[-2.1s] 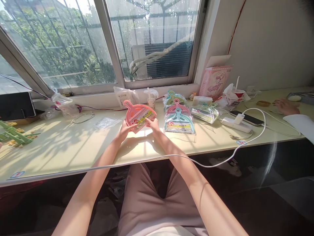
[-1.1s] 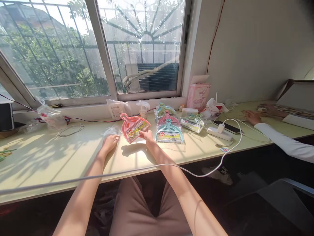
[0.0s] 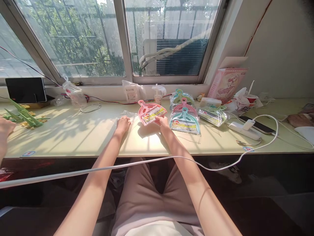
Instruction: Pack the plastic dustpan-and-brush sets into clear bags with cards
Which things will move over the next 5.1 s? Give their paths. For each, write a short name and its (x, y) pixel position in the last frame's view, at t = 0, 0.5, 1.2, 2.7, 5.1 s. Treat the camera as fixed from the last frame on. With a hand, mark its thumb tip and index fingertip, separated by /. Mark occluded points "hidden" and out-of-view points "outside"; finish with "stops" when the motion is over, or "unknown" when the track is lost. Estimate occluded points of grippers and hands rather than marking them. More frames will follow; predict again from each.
pink plastic dustpan: (151, 111) (146, 114) (140, 117) (143, 108) (146, 109)
small pink hand brush: (151, 112) (147, 114) (141, 117) (145, 109) (147, 109)
yellow printed label card: (154, 115) (151, 116) (146, 118) (149, 113) (150, 112)
clear plastic packaging bag: (125, 119) (117, 113) (118, 103) (136, 100) (145, 108)
left hand: (133, 122)/(132, 123) (125, 115)/(127, 113) (123, 112)/(125, 108) (142, 117)/(143, 109) (147, 119)/(147, 116)

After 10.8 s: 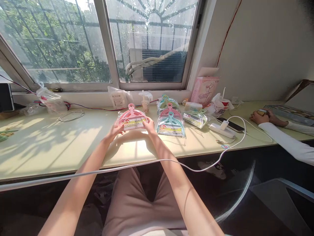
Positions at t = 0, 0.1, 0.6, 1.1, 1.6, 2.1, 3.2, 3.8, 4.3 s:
pink plastic dustpan: (132, 118) (131, 117) (131, 116) (164, 124) (173, 126) (174, 115) (176, 122) stops
small pink hand brush: (132, 119) (131, 118) (131, 118) (164, 126) (173, 127) (174, 116) (176, 123) stops
yellow printed label card: (133, 123) (132, 122) (132, 122) (164, 133) (173, 133) (175, 122) (178, 128) stops
clear plastic packaging bag: (132, 119) (131, 118) (131, 118) (164, 126) (173, 128) (174, 117) (176, 123) stops
left hand: (128, 124)/(125, 118) (126, 123)/(125, 121) (127, 122)/(123, 119) (153, 133)/(148, 136) (164, 131)/(162, 128) (170, 124)/(166, 118) (125, 121)/(126, 118) (131, 124)/(133, 122) (132, 125)/(135, 123)
right hand: (142, 121)/(142, 117) (141, 121)/(142, 117) (144, 120)/(144, 116) (174, 130)/(173, 125) (184, 133)/(184, 129) (186, 123)/(186, 117) (193, 119)/(193, 119) stops

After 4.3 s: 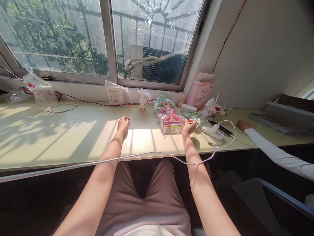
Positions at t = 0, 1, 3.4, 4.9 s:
pink plastic dustpan: (172, 122) (177, 122) (143, 112) (144, 114)
small pink hand brush: (172, 123) (177, 124) (145, 113) (145, 114)
yellow printed label card: (173, 128) (177, 129) (148, 117) hidden
clear plastic packaging bag: (172, 124) (176, 124) (79, 125) (79, 125)
left hand: (128, 122)/(131, 120) (129, 122)/(131, 122) (111, 115)/(117, 114) (144, 118)/(142, 114)
right hand: (187, 119)/(188, 120) (191, 123)/(189, 123) (149, 115)/(155, 114) (140, 118)/(144, 114)

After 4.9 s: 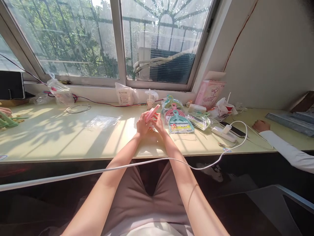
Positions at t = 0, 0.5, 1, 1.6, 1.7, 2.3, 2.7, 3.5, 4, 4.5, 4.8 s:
pink plastic dustpan: (152, 114) (151, 115) (128, 122) (124, 123) (127, 122) (133, 122) (133, 121) (150, 123) (151, 124) (122, 113) (126, 114)
small pink hand brush: (153, 115) (152, 116) (149, 122) (155, 123) (154, 124) (152, 129) (150, 130) (151, 121) (152, 121) (124, 111) (129, 114)
left hand: (152, 119)/(150, 114) (146, 112)/(146, 111) (126, 116)/(124, 115) (134, 125)/(136, 122) (137, 125)/(138, 122) (123, 121)/(126, 118) (125, 117)/(127, 115) (150, 116)/(150, 116) (151, 118)/(151, 117) (122, 111)/(124, 111) (129, 112)/(128, 113)
right hand: (148, 119)/(152, 115) (149, 118)/(152, 115) (149, 118)/(150, 119) (159, 115)/(159, 120) (158, 119)/(157, 122) (160, 125)/(157, 125) (153, 122)/(149, 122) (154, 115)/(154, 110) (154, 115)/(153, 112) (151, 123)/(154, 118) (151, 129)/(146, 129)

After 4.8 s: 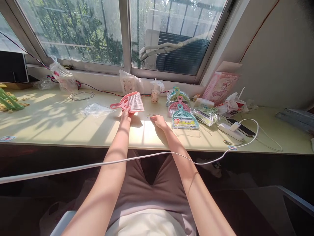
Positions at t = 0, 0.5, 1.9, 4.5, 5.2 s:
pink plastic dustpan: (130, 104) (135, 103) (133, 103) hidden (152, 105)
small pink hand brush: (132, 103) (137, 104) (135, 104) hidden (155, 106)
yellow printed label card: hidden (151, 131) (150, 131) (161, 112) (160, 110)
right hand: (154, 120)/(150, 120) (154, 122)/(154, 121) (148, 126)/(150, 122) (164, 106)/(170, 105) (159, 110)/(160, 110)

